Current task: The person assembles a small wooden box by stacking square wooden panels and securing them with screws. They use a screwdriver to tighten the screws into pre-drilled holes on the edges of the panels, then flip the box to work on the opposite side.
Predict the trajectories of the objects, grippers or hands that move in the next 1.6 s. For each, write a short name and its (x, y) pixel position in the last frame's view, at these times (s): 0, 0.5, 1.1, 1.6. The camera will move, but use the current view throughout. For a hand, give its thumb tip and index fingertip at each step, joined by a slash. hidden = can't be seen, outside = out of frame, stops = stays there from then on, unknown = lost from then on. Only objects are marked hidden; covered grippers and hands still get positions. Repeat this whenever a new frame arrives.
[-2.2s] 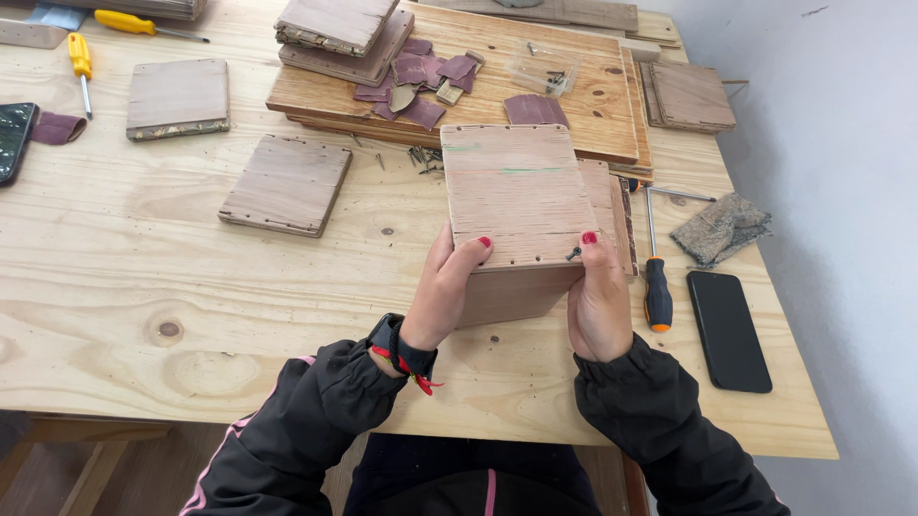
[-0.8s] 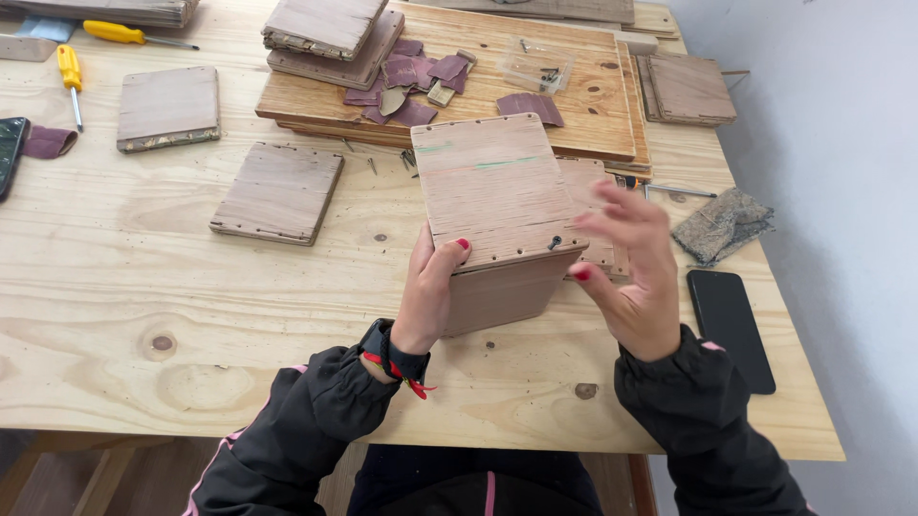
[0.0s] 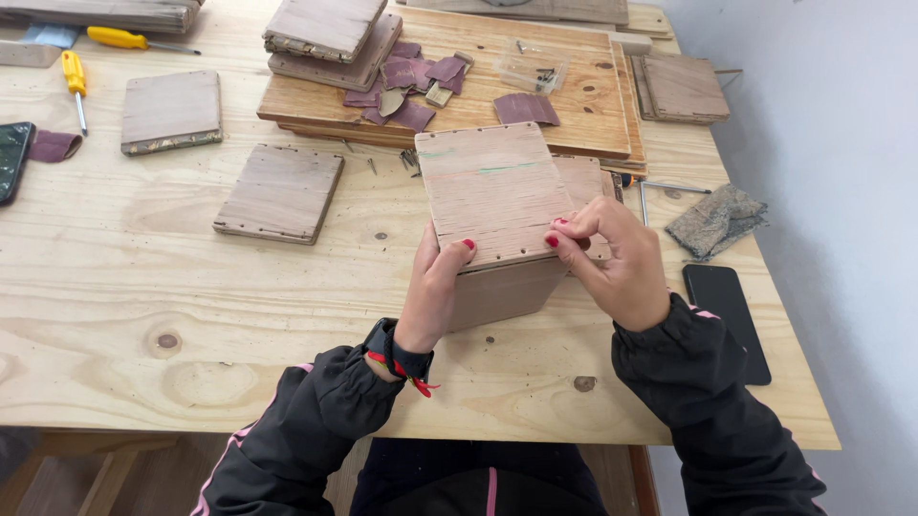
black and orange screwdriver: (644, 206) (644, 206) (729, 229) (862, 106)
left hand: (469, 249)/(465, 203) (465, 243)/(475, 214) (467, 243)/(479, 216) (472, 242)/(483, 220)
right hand: (553, 231)/(567, 237) (628, 319)/(667, 291) (757, 282)/(771, 242) outside

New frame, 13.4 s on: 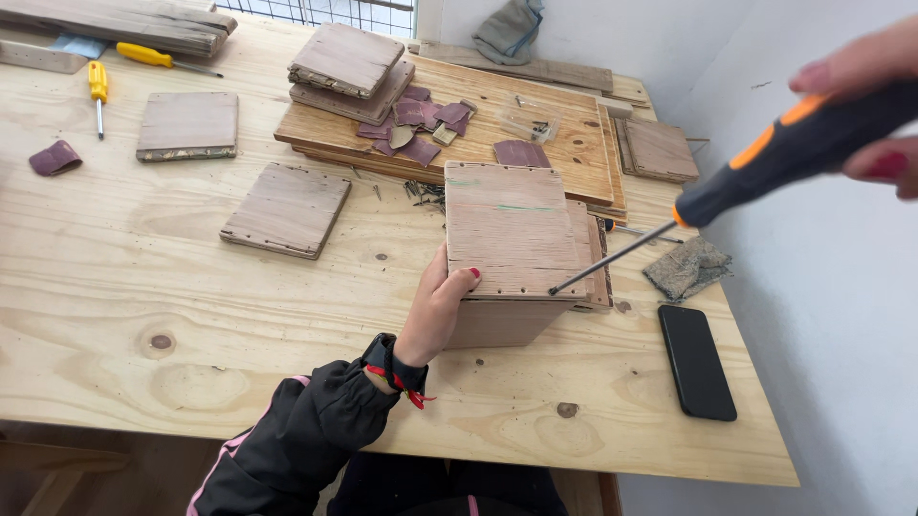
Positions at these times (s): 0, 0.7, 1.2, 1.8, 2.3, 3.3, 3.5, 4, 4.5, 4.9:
black and orange screwdriver: hidden (678, 214) (678, 219) (709, 259) (622, 306) stops
small dark screw: hidden hidden hidden hidden hidden hidden hidden hidden (481, 228) (515, 270)
left hand: (472, 273)/(485, 243) (475, 270)/(487, 240) (473, 273)/(486, 241) (470, 262)/(481, 243) (471, 260)/(485, 239) (424, 191)/(437, 191) (416, 191)/(423, 183) (428, 178)/(428, 179) (481, 222)/(490, 209) (517, 264)/(518, 267)

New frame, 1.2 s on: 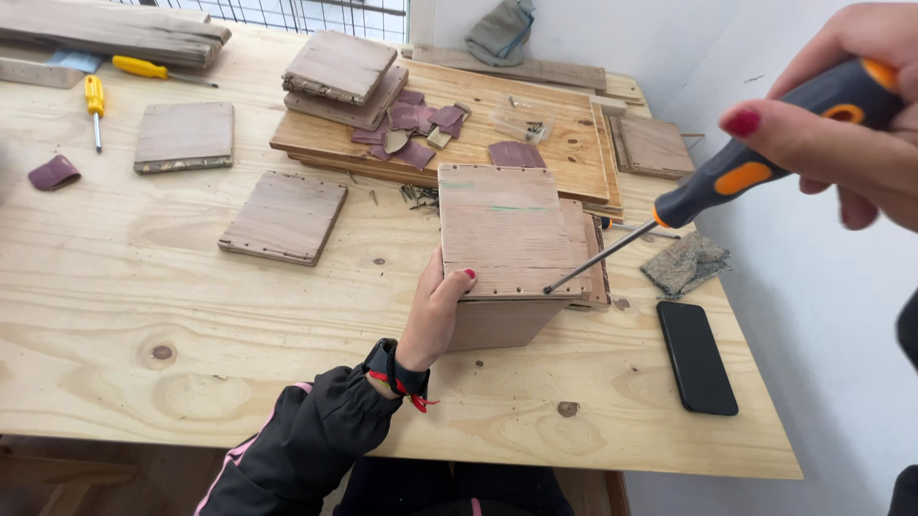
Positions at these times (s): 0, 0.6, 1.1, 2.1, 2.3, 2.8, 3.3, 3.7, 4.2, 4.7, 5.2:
black and orange screwdriver: (664, 215) (700, 254) (618, 303) stops
small dark screw: hidden hidden hidden hidden hidden hidden (470, 231) (506, 271) stops
left hand: (466, 276)/(478, 244) (463, 264)/(474, 245) (464, 263)/(477, 242) (416, 195)/(430, 195) (410, 196)/(417, 188) (423, 183)/(422, 183) (470, 225)/(478, 212) (507, 265)/(509, 269) (501, 267)/(508, 267) (443, 236)/(437, 219) (464, 264)/(466, 279)
right hand: (731, 112)/(768, 116) (727, 312)/(754, 292) (611, 362)/(609, 341) (564, 257)/(557, 238) (567, 261)/(561, 240) (561, 260)/(554, 236) (558, 255)/(550, 232) stops

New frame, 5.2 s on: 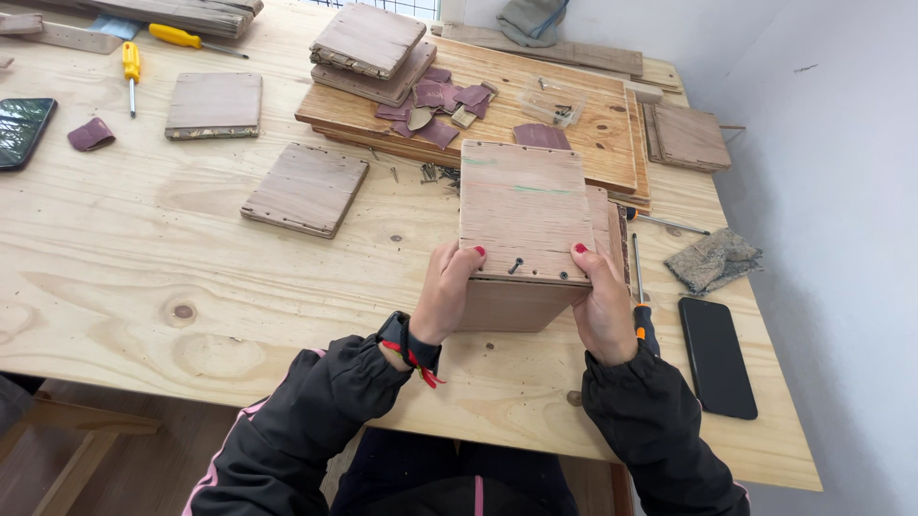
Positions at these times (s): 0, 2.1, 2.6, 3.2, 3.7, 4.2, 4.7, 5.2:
black and orange screwdriver: (641, 305) (814, 180) (725, 167) (705, 157) (653, 151) (579, 161) (640, 168) (630, 159)
left hand: (478, 255)/(480, 270) (492, 242)/(470, 259) stops
right hand: (580, 248)/(573, 225) outside (894, 64)/(906, 34) (866, 43)/(898, 5) (801, 85)/(748, 1) (575, 63)/(645, 27) (831, 41)/outside (819, 28)/outside

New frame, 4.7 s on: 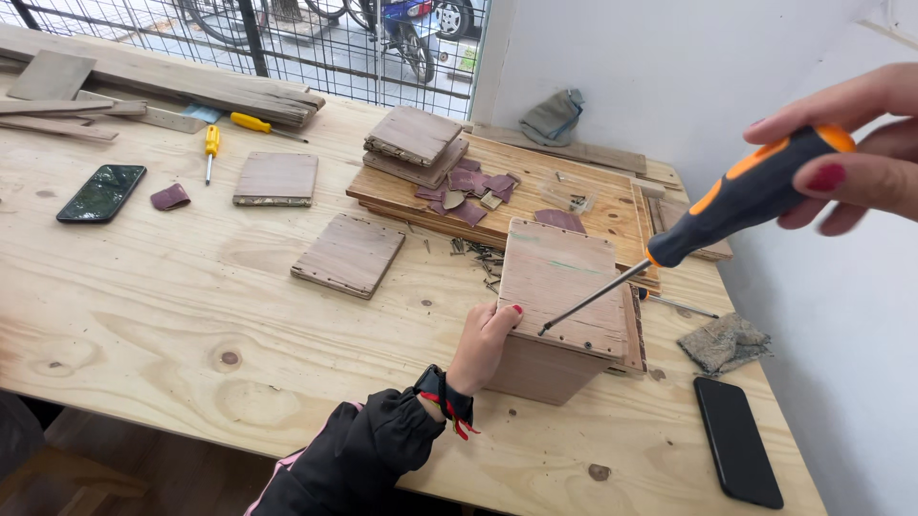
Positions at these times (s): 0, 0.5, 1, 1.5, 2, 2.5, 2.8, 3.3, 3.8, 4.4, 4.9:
black and orange screwdriver: (656, 257) (647, 249) (650, 247) (657, 247) (653, 249) (646, 250) (641, 268) (639, 273) (644, 276) (643, 272) (641, 267)
right hand: (800, 172)/(757, 136) (790, 162)/(739, 137) (774, 165)/(736, 131) (792, 167)/(758, 123) (778, 155)/(763, 110) (754, 167)/(743, 117) (702, 169)/(748, 167) (696, 190)/(734, 191) (697, 187)/(747, 193) (713, 204)/(719, 179) (719, 193)/(753, 175)

